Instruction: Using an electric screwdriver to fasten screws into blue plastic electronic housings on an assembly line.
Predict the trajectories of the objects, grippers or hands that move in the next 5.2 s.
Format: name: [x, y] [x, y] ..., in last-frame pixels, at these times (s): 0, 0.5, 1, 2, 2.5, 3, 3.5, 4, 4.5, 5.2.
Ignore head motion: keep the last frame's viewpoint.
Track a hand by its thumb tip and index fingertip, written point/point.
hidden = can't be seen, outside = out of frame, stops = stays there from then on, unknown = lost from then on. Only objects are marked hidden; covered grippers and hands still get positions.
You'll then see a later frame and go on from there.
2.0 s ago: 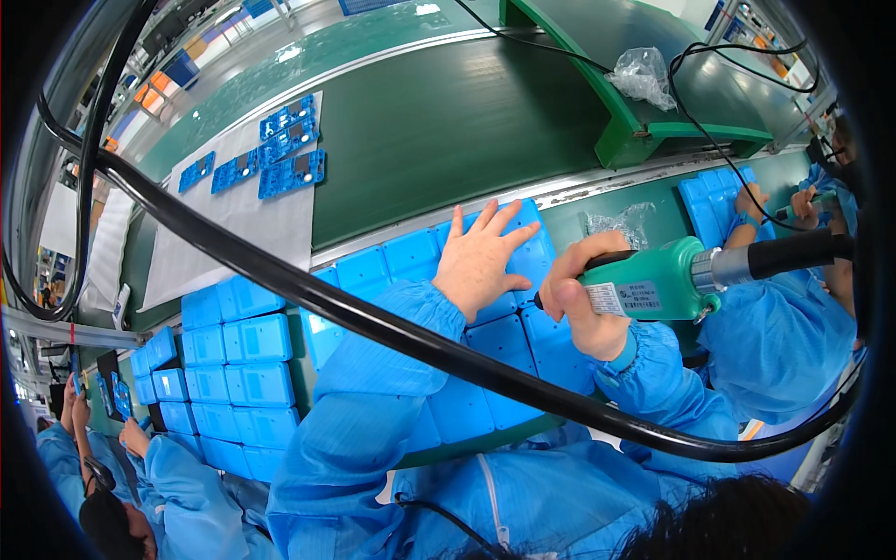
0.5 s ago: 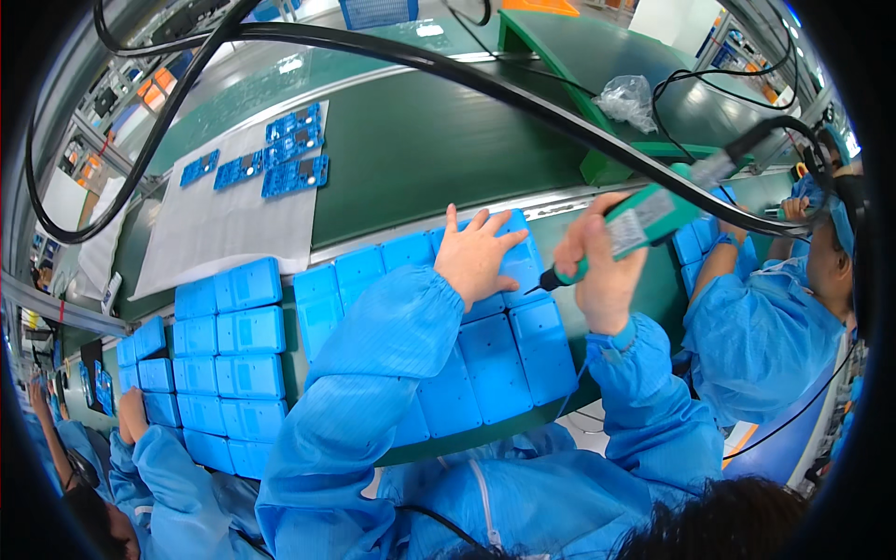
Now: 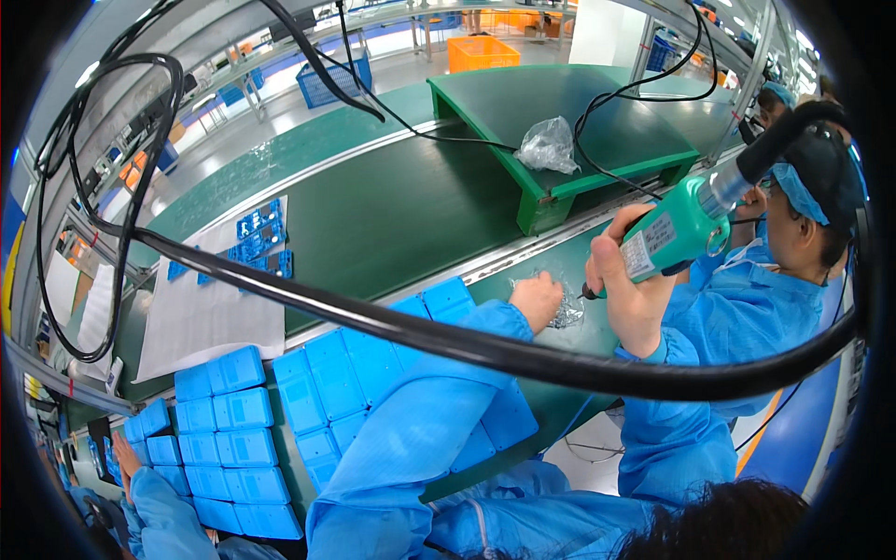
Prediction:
green electric screwdriver: [675, 232] [663, 236] [651, 247] [524, 307] [499, 307] [508, 303] [518, 304] [523, 304] [522, 330] [487, 295]
bunch of small screws: hidden [552, 284] [517, 328] [415, 436] [414, 436] hidden hidden hidden hidden hidden
left hand: [552, 301]/[552, 297] [558, 275]/[560, 280] [552, 272]/[559, 281] [448, 425]/[438, 420] [444, 421]/[438, 416] [442, 414]/[442, 406] [391, 364]/[409, 362] [422, 321]/[439, 332] [435, 309]/[450, 321] [424, 420]/[429, 434]
right hand: [590, 245]/[611, 230] [588, 247]/[610, 227] [575, 262]/[602, 237] [448, 359]/[450, 331] [425, 366]/[440, 339] [435, 353]/[446, 327] [449, 328]/[465, 309] [447, 333]/[462, 313] [441, 357]/[453, 335] [445, 325]/[447, 315]

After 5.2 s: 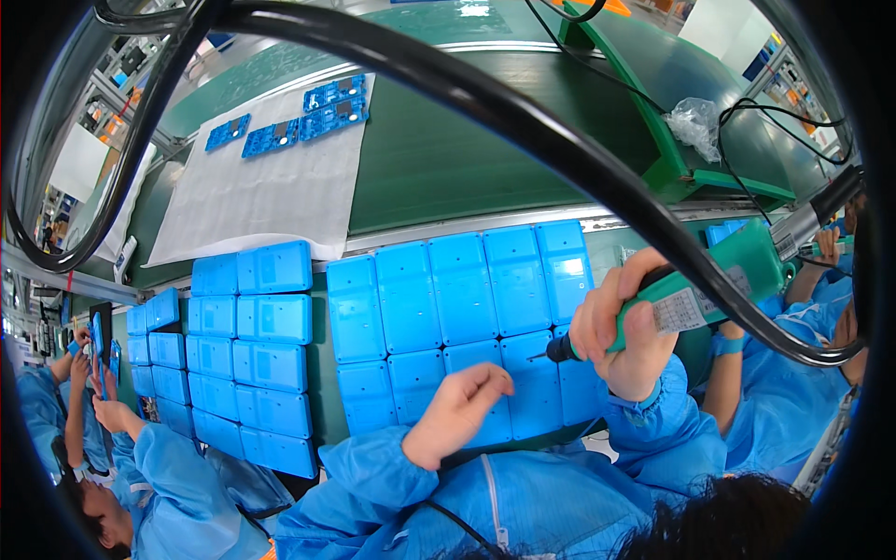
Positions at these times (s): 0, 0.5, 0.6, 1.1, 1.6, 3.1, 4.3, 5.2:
green electric screwdriver: [700, 290] [680, 302] [681, 303] [681, 298] [642, 292] [677, 291] [672, 307] [617, 307]
left hand: [503, 380]/[503, 396] [505, 393]/[505, 378] [506, 393]/[508, 379] [505, 394]/[511, 381] [523, 273]/[532, 271] [472, 339]/[463, 373] [484, 370]/[500, 386] [461, 328]/[468, 298]
right hand: [650, 310]/[626, 287] [632, 340]/[605, 313] [633, 341]/[606, 314] [639, 331]/[608, 309] [557, 308]/[562, 269] [618, 304]/[606, 265] [607, 336]/[587, 306] [527, 318]/[537, 277]

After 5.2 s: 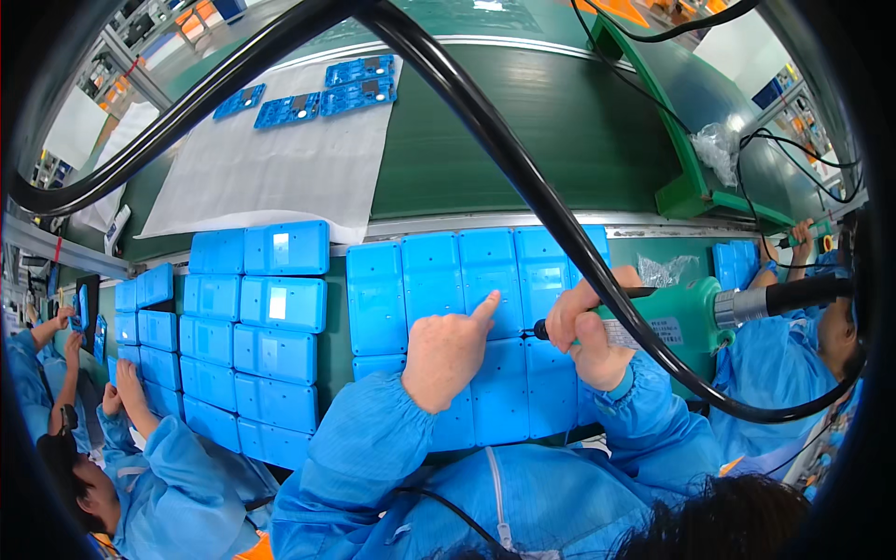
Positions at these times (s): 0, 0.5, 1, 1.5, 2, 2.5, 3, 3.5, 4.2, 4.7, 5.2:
green electric screwdriver: [664, 316] [653, 335] [680, 311] [686, 340] [701, 309] [686, 330] [682, 324] [624, 329] [675, 356] [671, 356] [615, 321]
left hand: [486, 324]/[495, 295] [478, 330]/[495, 293] [461, 353]/[486, 350] [454, 363]/[454, 402] [465, 373]/[478, 395] [465, 371]/[471, 391] [470, 369]/[479, 398] [476, 327]/[482, 302] [487, 360]/[489, 351] [491, 365]/[494, 352] [484, 314]/[490, 279]
right hand: [582, 321]/[588, 281] [551, 337]/[574, 313] [620, 314]/[613, 282] [623, 366]/[603, 318] [667, 337]/[619, 311] [616, 364]/[594, 323] [628, 358]/[592, 322] [538, 345]/[545, 305] [620, 376]/[601, 328] [608, 376]/[589, 332] [529, 338]/[533, 302]

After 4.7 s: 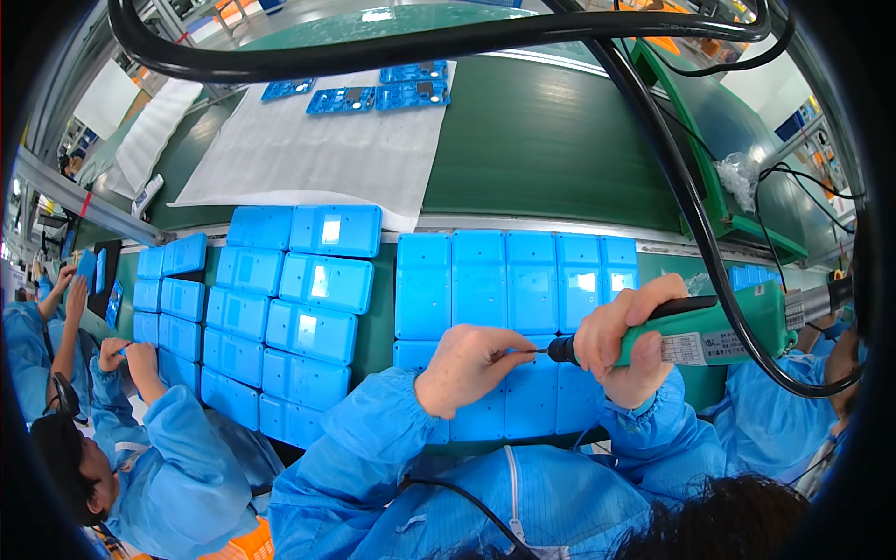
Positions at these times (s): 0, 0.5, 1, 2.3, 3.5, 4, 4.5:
green electric screwdriver: [703, 330] [655, 305] [644, 309] [708, 316] [712, 337] [701, 331] [645, 323]
left hand: [528, 356]/[532, 344] [522, 311]/[530, 278] [524, 312]/[532, 278] [466, 297]/[479, 281] [479, 344]/[489, 367] [467, 342]/[491, 366] [487, 320]/[457, 320]
right hand: [655, 343]/[636, 312] [586, 315]/[585, 290] [570, 316]/[576, 292] [680, 305]/[657, 286] [644, 362]/[624, 301] [632, 356]/[617, 300] [563, 331]/[565, 298]

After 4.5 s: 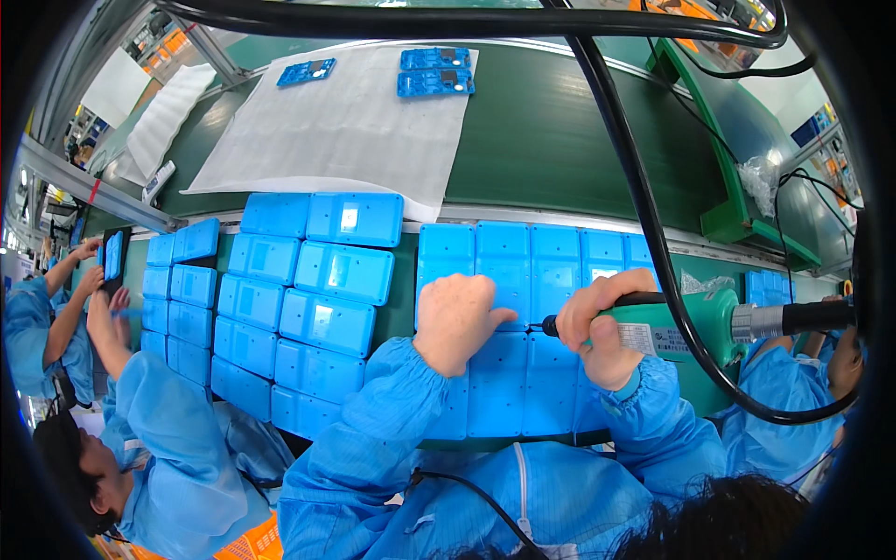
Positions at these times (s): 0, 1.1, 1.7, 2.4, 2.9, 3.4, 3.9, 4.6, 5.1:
green electric screwdriver: [675, 326] [662, 331] [643, 337] [710, 348] [672, 362] [678, 355] [693, 349] [642, 304] [627, 306]
left hand: [509, 315]/[478, 314] [513, 314]/[477, 309] [514, 314]/[483, 303] [471, 339]/[488, 341] [482, 361]/[482, 398] [466, 361]/[474, 368] [467, 353]/[479, 381] [470, 302]/[438, 310] [492, 304]/[461, 278]
right hand: [595, 331]/[596, 297] [593, 335]/[596, 302] [566, 337]/[581, 310] [645, 352]/[639, 301] [620, 387]/[607, 320] [598, 392]/[585, 330] [614, 388]/[596, 331] [566, 316]/[566, 287] [542, 317]/[549, 285]

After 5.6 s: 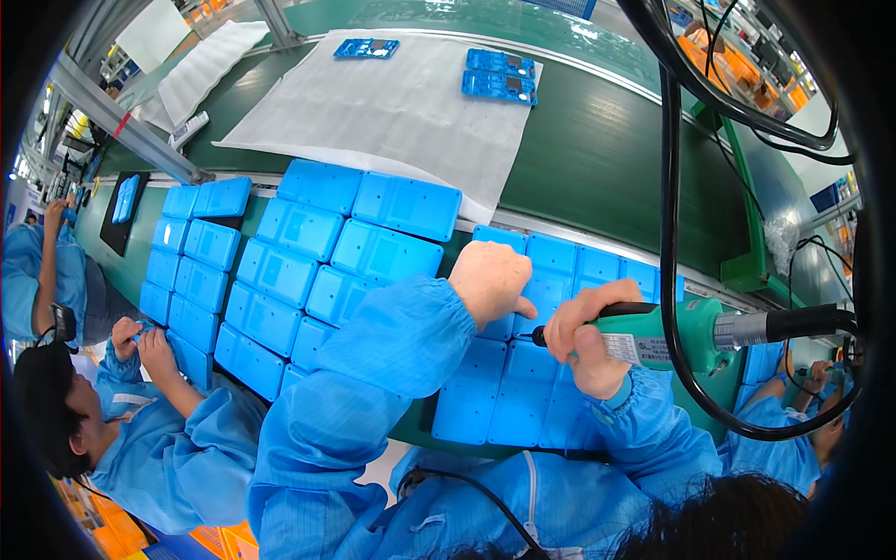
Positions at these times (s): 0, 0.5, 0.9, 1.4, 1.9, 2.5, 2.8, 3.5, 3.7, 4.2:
green electric screwdriver: [658, 336] [644, 344] [635, 321] [742, 358] [733, 381] [696, 401] [687, 385] [665, 352] [649, 347] [633, 346]
left hand: [528, 313]/[500, 289] [532, 314]/[506, 284] [531, 314]/[508, 281] [504, 344]/[524, 347] [513, 394]/[493, 399] [515, 398]/[495, 401] [515, 396]/[496, 398] [497, 315]/[473, 310] stops
right hand: [580, 333]/[589, 307] [553, 342]/[573, 316] [559, 323]/[575, 305] [708, 353]/[692, 317] [683, 396]/[668, 352] [618, 428]/[613, 381] unknown

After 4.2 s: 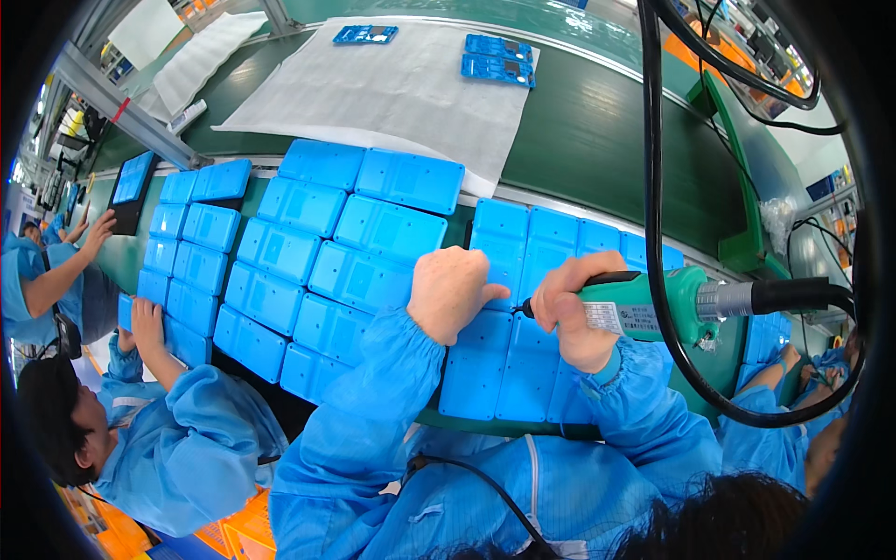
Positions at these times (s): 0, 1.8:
green electric screwdriver: [641, 305] [696, 315]
left hand: [500, 292]/[471, 287] [469, 298]/[507, 294]
right hand: [552, 300]/[571, 277] [645, 330]/[622, 292]

